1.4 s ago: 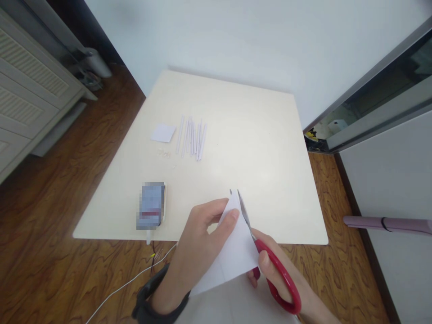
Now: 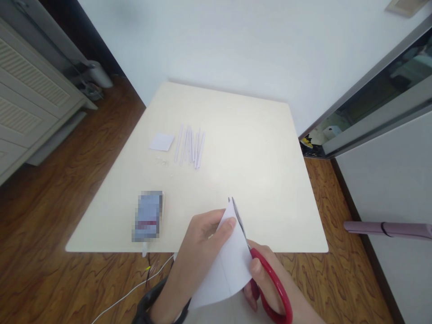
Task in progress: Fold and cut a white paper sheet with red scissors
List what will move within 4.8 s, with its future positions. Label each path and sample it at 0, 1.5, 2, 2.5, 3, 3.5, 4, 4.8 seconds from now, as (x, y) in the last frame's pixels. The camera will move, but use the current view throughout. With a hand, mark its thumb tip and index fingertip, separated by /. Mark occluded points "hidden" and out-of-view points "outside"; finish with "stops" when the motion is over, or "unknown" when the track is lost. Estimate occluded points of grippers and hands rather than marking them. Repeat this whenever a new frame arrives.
white paper sheet: (228, 261) (230, 268) (229, 268) (229, 269) (229, 266) (233, 240) (246, 219) (236, 225)
red-handled scissors: (252, 252) (253, 244) (252, 243) (252, 243) (255, 228) (263, 216) (279, 200) (269, 213)
left hand: (234, 222)/(227, 245) (236, 219)/(224, 243) (236, 218)/(226, 244) (236, 218)/(224, 243) (233, 217)/(221, 240) (235, 217)/(232, 234) (244, 236)/(243, 256) (237, 224)/(239, 218)
right hand: (247, 260)/(234, 273) (249, 250)/(242, 267) (248, 249)/(231, 267) (248, 248)/(229, 270) (255, 235)/(248, 255) (244, 236)/(253, 238) (261, 215)/(264, 222) (249, 230)/(255, 224)

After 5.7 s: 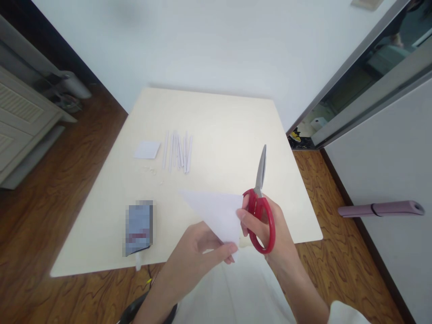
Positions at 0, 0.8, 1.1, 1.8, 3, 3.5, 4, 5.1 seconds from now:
white paper sheet: (221, 213) (220, 204) (220, 204) (179, 178) (186, 181) (185, 182) stops
red-handled scissors: (257, 195) (263, 185) (263, 184) (247, 230) (236, 242) stops
left hand: (236, 243)/(238, 242) (241, 246)/(245, 219) (237, 244)/(241, 234) (216, 212)/(212, 206) (222, 213)/(215, 200) (222, 212)/(214, 200) (221, 213)/(214, 201) (219, 216)/(215, 206)
right hand: (237, 212)/(244, 214) (240, 204)/(244, 205) (240, 203)/(244, 204) (258, 241)/(242, 260) (235, 258)/(235, 273) (233, 256)/(231, 274) (231, 259)/(232, 279) (229, 259)/(238, 281)

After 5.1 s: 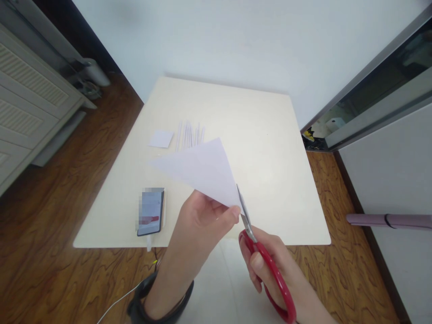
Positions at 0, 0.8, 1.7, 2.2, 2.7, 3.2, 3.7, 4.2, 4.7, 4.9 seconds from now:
white paper sheet: (204, 171) (203, 173) (209, 177) (209, 178) (203, 185) (207, 188) (206, 190) (205, 190) (206, 192) (203, 197)
left hand: (239, 206)/(236, 196) (235, 201)/(231, 232) (236, 205)/(232, 233) (237, 206)/(234, 230) (228, 201)/(228, 214) (231, 205)/(233, 217) (231, 206)/(234, 216) (232, 206)/(230, 222) (230, 204)/(227, 208) (228, 202)/(224, 193)
right hand: (250, 251)/(254, 273) (250, 245)/(251, 263) (248, 238)/(234, 248) (244, 240)/(234, 251) (248, 250)/(252, 271) (248, 242)/(245, 259) (250, 243)/(235, 255) (247, 245)/(242, 263) (247, 247)/(250, 265) (249, 251)/(254, 271)

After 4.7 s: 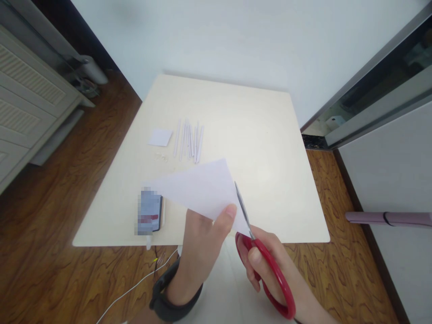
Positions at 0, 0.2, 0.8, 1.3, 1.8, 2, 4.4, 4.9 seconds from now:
white paper sheet: (204, 191) (201, 195) (206, 199) (210, 201) (210, 201) (210, 201) hidden hidden
left hand: (228, 203)/(226, 207) (227, 201)/(223, 191) unknown
right hand: (246, 246)/(249, 264) (247, 250)/(253, 270) (249, 243)/(246, 262) (252, 242)/(237, 263) (249, 243)/(241, 268) (248, 243)/(245, 265) (250, 243)/(245, 264) (248, 242)/(243, 263)

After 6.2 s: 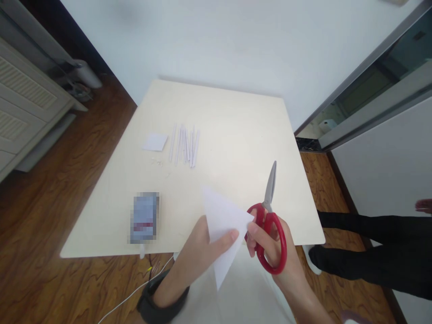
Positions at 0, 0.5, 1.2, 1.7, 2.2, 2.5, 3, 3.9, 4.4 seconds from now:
white paper sheet: (224, 227) (232, 213) (233, 216) (236, 211) (236, 216) (236, 216) (237, 217) (230, 211) (232, 212)
red-handled scissors: (266, 209) (269, 203) (273, 208) (276, 207) (275, 210) stops
left hand: (239, 227)/(243, 228) (249, 223)/(239, 203) (251, 229)/(234, 197) (246, 226)/(236, 197) (248, 228)/(239, 200) (246, 229)/(238, 201) (250, 232)/(243, 203) (237, 223)/(234, 212) (226, 218)/(221, 222)
right hand: (247, 221)/(253, 230) (247, 214)/(250, 220) (247, 216)/(252, 226) (247, 218)/(255, 226) (243, 230)/(256, 226) (243, 232)/(256, 228) (243, 233)/(255, 228) (248, 221)/(252, 227) (245, 217)/(251, 226)

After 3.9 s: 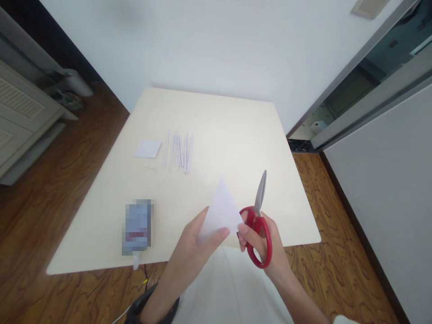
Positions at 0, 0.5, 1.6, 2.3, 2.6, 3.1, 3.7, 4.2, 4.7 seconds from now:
red-handled scissors: (257, 212) (255, 211) hidden (224, 219) (224, 219) (224, 219) (224, 219) hidden hidden
left hand: (227, 227)/(226, 216) (217, 222)/(212, 226) (213, 218)/(208, 223) (211, 217)/(213, 201) (216, 221)/(216, 202) (223, 226)/(226, 210) (207, 212)/(216, 206) (214, 212)/(216, 203) (218, 213)/(217, 203)
right hand: (238, 224)/(243, 230) (236, 220)/(242, 229) (223, 218)/(223, 211) (230, 210)/(226, 223) (229, 210)/(226, 219) (231, 211)/(234, 221) (232, 207)/(233, 220) (228, 212)/(229, 204) (236, 207)/(230, 202)

